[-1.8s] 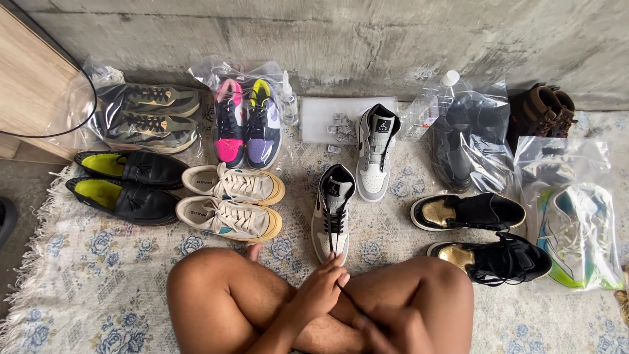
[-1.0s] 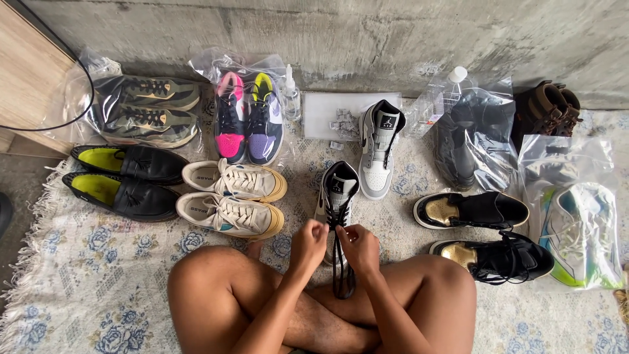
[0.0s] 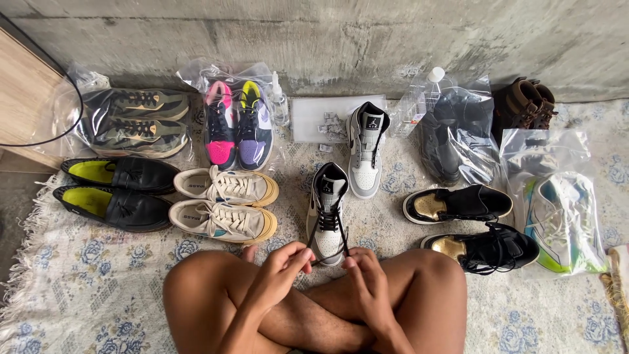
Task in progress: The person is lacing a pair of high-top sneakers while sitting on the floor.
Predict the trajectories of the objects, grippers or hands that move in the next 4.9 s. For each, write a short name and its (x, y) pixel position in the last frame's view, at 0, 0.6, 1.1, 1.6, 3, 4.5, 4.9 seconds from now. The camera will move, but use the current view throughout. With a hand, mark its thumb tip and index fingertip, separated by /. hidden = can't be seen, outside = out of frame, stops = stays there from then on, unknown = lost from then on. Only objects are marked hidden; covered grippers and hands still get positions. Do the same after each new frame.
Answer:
black shoelace: (329, 231) (324, 226) (320, 225) (324, 218) (329, 244) (333, 246) (335, 244)
left hand: (307, 255)/(315, 263) (172, 302)/(180, 310) (179, 348)/outside (288, 236)/(272, 239) (324, 309)/(325, 309) (328, 232)/(324, 238) (331, 214)/(328, 220)
right hand: (349, 264)/(342, 270) (492, 317)/(475, 332) (485, 325)/(478, 335) (357, 257)/(372, 246) (331, 285)/(330, 278) (335, 291)/(337, 292) (336, 289)/(337, 290)

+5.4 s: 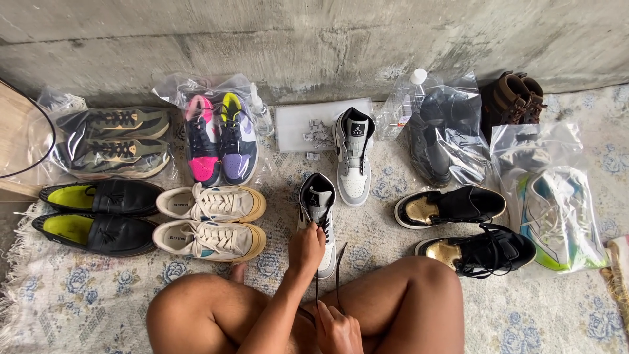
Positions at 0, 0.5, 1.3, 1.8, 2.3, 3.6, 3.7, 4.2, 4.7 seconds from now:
black shoelace: (318, 261) (314, 241) (318, 259) (318, 266) (320, 257) (293, 238) (296, 236) (308, 235) (314, 235)
left hand: (318, 229)/(317, 232) (319, 278)/(316, 292) (310, 222)/(308, 231) (318, 241)/(317, 249) (298, 264)/(298, 238) outside outside (273, 235)/(263, 223) (308, 233)/(301, 239)
right hand: (318, 311)/(320, 302) (321, 324)/(321, 321) (324, 326)/(327, 319) (321, 330)/(323, 326) (332, 335)/(336, 331) (413, 329)/(415, 343) (423, 330)/(419, 341) (344, 246)/(351, 231) (318, 240)/(327, 241)

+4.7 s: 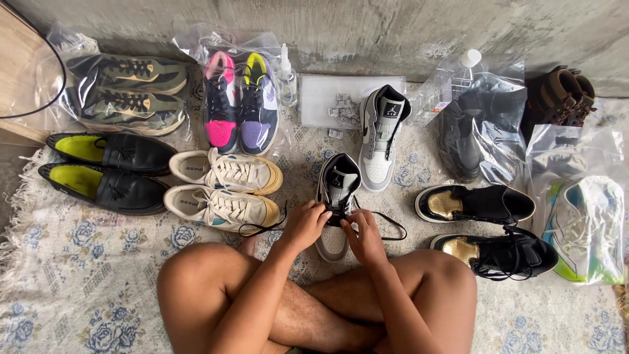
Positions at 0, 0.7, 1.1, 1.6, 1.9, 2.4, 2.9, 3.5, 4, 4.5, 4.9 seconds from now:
left hand: (330, 214)/(322, 219) (300, 205)/(297, 218) (342, 223)/(337, 204) (330, 206)/(328, 209) (322, 199)/(320, 202) (318, 199)/(317, 206) (322, 198)/(320, 204) (333, 208)/(324, 197) (327, 216)/(322, 222) (340, 269)/(337, 271) (321, 216)/(330, 193)
right hand: (341, 223)/(350, 225) (397, 266)/(387, 276) (414, 286)/(410, 308) (445, 273)/(446, 302) (442, 251)/(449, 279) (412, 235)/(418, 266) (390, 236)/(412, 241) (346, 215)/(356, 217) (355, 239)/(375, 239) (336, 218)/(336, 209) (347, 220)/(348, 214)

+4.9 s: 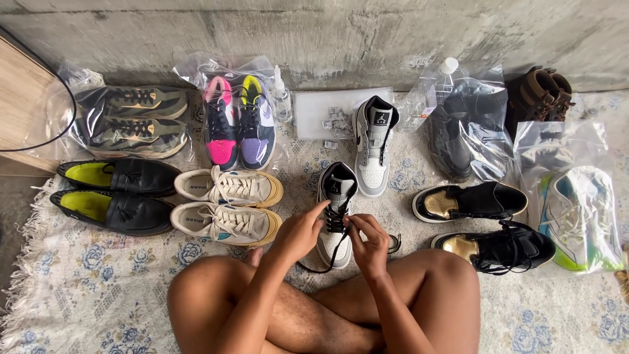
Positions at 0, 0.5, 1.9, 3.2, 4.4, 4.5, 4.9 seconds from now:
black shoelace: (335, 223) (343, 227) (355, 239) (349, 226) (351, 223) (351, 223) (345, 220)
left hand: (320, 222)/(328, 200) (325, 233)/(327, 232) (330, 299)/(319, 302) (341, 210)/(343, 210) (343, 205)/(343, 209) (343, 208)/(343, 212) (322, 212)/(323, 212)
right hand: (345, 223)/(345, 217) (381, 231)/(379, 224) (410, 225)/(412, 216) (364, 208)/(368, 204) (352, 209)/(357, 202) stops

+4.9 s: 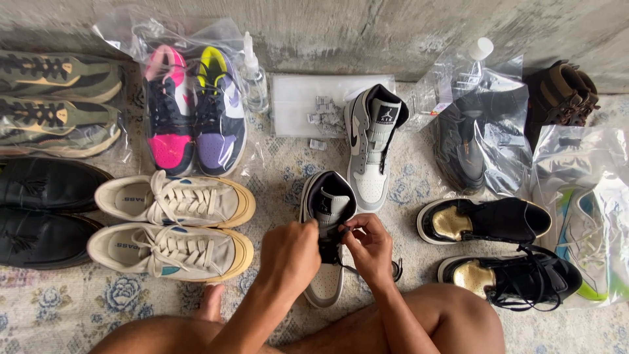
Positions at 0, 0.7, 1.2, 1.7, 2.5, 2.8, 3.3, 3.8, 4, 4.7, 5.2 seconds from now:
black shoelace: (334, 248) (316, 233) (325, 238) (334, 240) (326, 238) (325, 238) (326, 233) (325, 245) (331, 250) (361, 228) (322, 239)
left hand: (304, 237)/(305, 237) (95, 247)/(98, 255) (282, 229)/(292, 223) (324, 225)/(323, 217) (280, 228)/(280, 233) (283, 234)/(280, 237) (275, 220)/(273, 220) (335, 294)/(341, 287) (381, 346)/(383, 346) (335, 246)/(331, 250) (287, 248)/(286, 255)
right hand: (341, 231)/(346, 228) (342, 230)/(347, 226) (340, 224)/(347, 223) (341, 224)/(348, 223) (342, 226)/(352, 223) (333, 229)/(353, 215) (338, 225)/(353, 218) (337, 246)/(329, 254) (374, 255)/(362, 261) (455, 231)/(454, 256) (392, 264)/(403, 270)

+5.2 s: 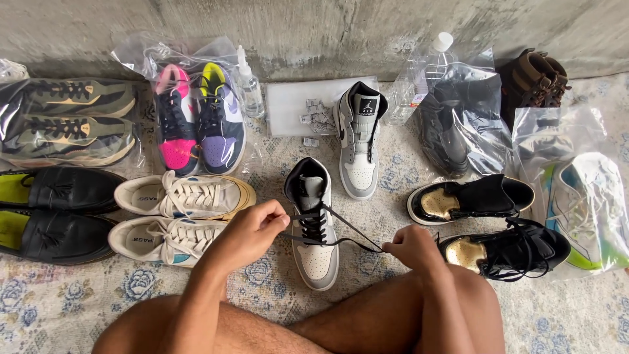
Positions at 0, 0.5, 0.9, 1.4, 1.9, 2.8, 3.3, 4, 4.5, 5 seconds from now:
black shoelace: (316, 224) (317, 225) (314, 235) (316, 236) (317, 239) (322, 235) stops
left hand: (282, 225)/(283, 232) (265, 213)/(264, 232) (280, 277)/(267, 294) (224, 251)/(217, 271) (156, 222)/(151, 242) (250, 187)/(256, 182) (252, 188)/(260, 174) (283, 205)/(285, 201) (290, 216)/(290, 207) (290, 210)/(290, 210)
right hand: (385, 248)/(397, 254) (329, 228)/(347, 230) (317, 249)/(314, 234) (338, 258)/(336, 243) (351, 263)/(350, 257) (359, 269)/(358, 267) (360, 270)/(358, 267) (361, 273)/(358, 265) (362, 266)/(358, 260) (347, 241)/(344, 228)

